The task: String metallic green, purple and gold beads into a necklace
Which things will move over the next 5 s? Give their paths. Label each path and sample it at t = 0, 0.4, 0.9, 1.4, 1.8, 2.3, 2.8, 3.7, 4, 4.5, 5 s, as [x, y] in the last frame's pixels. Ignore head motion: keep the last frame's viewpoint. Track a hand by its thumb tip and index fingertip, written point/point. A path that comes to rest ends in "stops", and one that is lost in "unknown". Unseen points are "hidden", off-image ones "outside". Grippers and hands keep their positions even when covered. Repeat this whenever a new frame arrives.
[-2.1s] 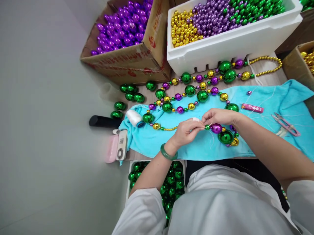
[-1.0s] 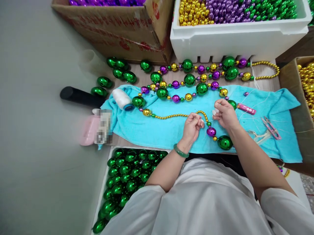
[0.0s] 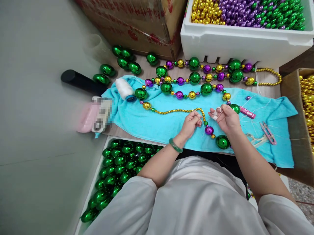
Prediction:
green, purple and gold bead necklace: [187, 110] [187, 111] [187, 112] [187, 111] [187, 111] [189, 111] [189, 112] [190, 114] [191, 114] [194, 114] [196, 105]
left hand: [202, 115]/[199, 119] [204, 120]/[202, 125] [204, 116]/[202, 120] [199, 113]/[196, 115] [204, 115]/[200, 118] [206, 117]/[204, 120] [205, 123]/[205, 128] [208, 127]/[206, 129] [209, 126]/[208, 128] [214, 122]/[209, 126] [216, 120]/[214, 123]
right hand: [222, 105]/[224, 110] [213, 112]/[219, 114] [216, 110]/[223, 112] [215, 108]/[221, 110] [213, 111]/[219, 113] [215, 112]/[217, 113] [214, 111]/[216, 112] [217, 110]/[222, 111] [217, 109]/[223, 110] [207, 126]/[204, 129] [202, 135]/[197, 137]

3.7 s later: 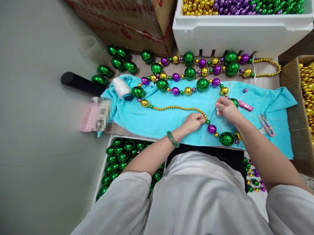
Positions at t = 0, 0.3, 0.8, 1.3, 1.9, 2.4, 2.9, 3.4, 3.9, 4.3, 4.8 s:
green, purple and gold bead necklace: [186, 109] [187, 109] [189, 109] [191, 100] [191, 99] [190, 97] [189, 97] [189, 97] [190, 97] [193, 98] [191, 101]
left hand: [204, 121]/[203, 124] [206, 121]/[205, 123] [211, 116]/[206, 120] [212, 114]/[210, 117] [209, 117]/[208, 119] [208, 115]/[207, 117] [205, 112]/[205, 114] [204, 113]/[205, 116] [208, 117]/[207, 118] [215, 116]/[211, 116] [211, 115]/[211, 119]
right hand: [212, 104]/[218, 105] [213, 103]/[219, 103] [203, 121]/[199, 124] [199, 130]/[194, 132] [197, 132]/[192, 133] [225, 111]/[222, 106] [208, 121]/[208, 118] [216, 109]/[219, 108] [217, 111]/[219, 112] [206, 127]/[204, 129] [219, 113]/[215, 108]

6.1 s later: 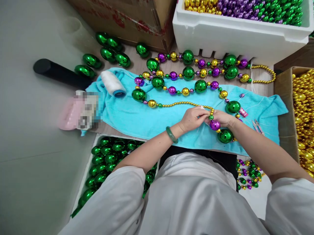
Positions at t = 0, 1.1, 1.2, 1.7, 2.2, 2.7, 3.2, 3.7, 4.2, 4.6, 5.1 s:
left hand: [207, 115]/[210, 118] [207, 117]/[209, 120] [207, 117]/[208, 121] [208, 118]/[209, 121] [208, 118]/[209, 121] [208, 118]/[209, 120] [210, 118]/[211, 120] [211, 117]/[212, 119] [211, 117]/[213, 119] [215, 119]/[216, 121] [213, 116]/[216, 119]
right hand: [203, 121]/[202, 120] [215, 126]/[215, 127] [218, 118]/[219, 120] [215, 131]/[216, 130] [226, 119]/[223, 119] [215, 134]/[208, 135] [215, 120]/[215, 121] [214, 126]/[211, 121] [212, 124]/[210, 122] [219, 126]/[217, 125] [212, 140]/[210, 142]

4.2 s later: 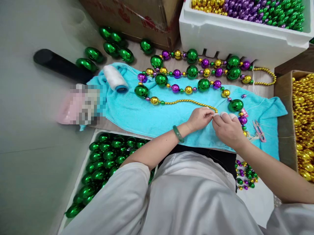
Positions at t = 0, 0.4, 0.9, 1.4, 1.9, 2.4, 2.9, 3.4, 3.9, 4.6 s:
left hand: [213, 116]/[215, 118] [217, 118]/[218, 120] [216, 115]/[218, 117] [216, 115]/[217, 117] [215, 114]/[217, 116] [216, 114]/[217, 117] [211, 118]/[212, 121] [211, 120]/[213, 122] [209, 119]/[211, 122] [209, 119]/[210, 122]
right hand: [215, 122]/[212, 121] [221, 124]/[219, 123] [215, 138]/[212, 140] [221, 124]/[216, 120] [207, 153]/[206, 156] [219, 116]/[217, 110] [220, 113]/[222, 115] [229, 100]/[230, 104] [230, 98]/[235, 102] [231, 99]/[236, 103]

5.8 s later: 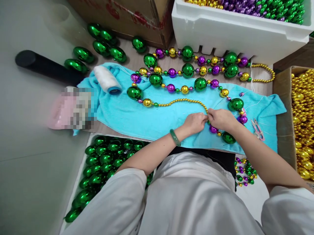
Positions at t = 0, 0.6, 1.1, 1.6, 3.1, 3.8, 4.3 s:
left hand: [206, 120]/[205, 123] [204, 119]/[204, 122] [199, 116]/[199, 121] [204, 97]/[205, 97] [207, 108]/[206, 109] [206, 101]/[203, 103] [207, 112]/[207, 115]
right hand: [208, 117]/[208, 117] [206, 120]/[212, 118] [206, 119]/[205, 118] [206, 115]/[206, 117] [213, 114]/[211, 109] stops

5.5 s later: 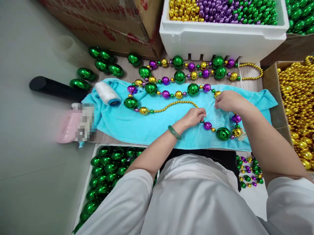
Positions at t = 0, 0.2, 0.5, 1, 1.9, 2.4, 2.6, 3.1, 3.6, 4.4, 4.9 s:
right hand: [217, 108]/[217, 107] [213, 107]/[213, 108] [204, 105]/[206, 105] [215, 84]/[209, 78] [208, 107]/[213, 109] [204, 107]/[207, 108] [204, 106]/[206, 107] [211, 116]/[210, 112] [204, 107]/[206, 109] [205, 131]/[202, 132] [211, 114]/[210, 115]

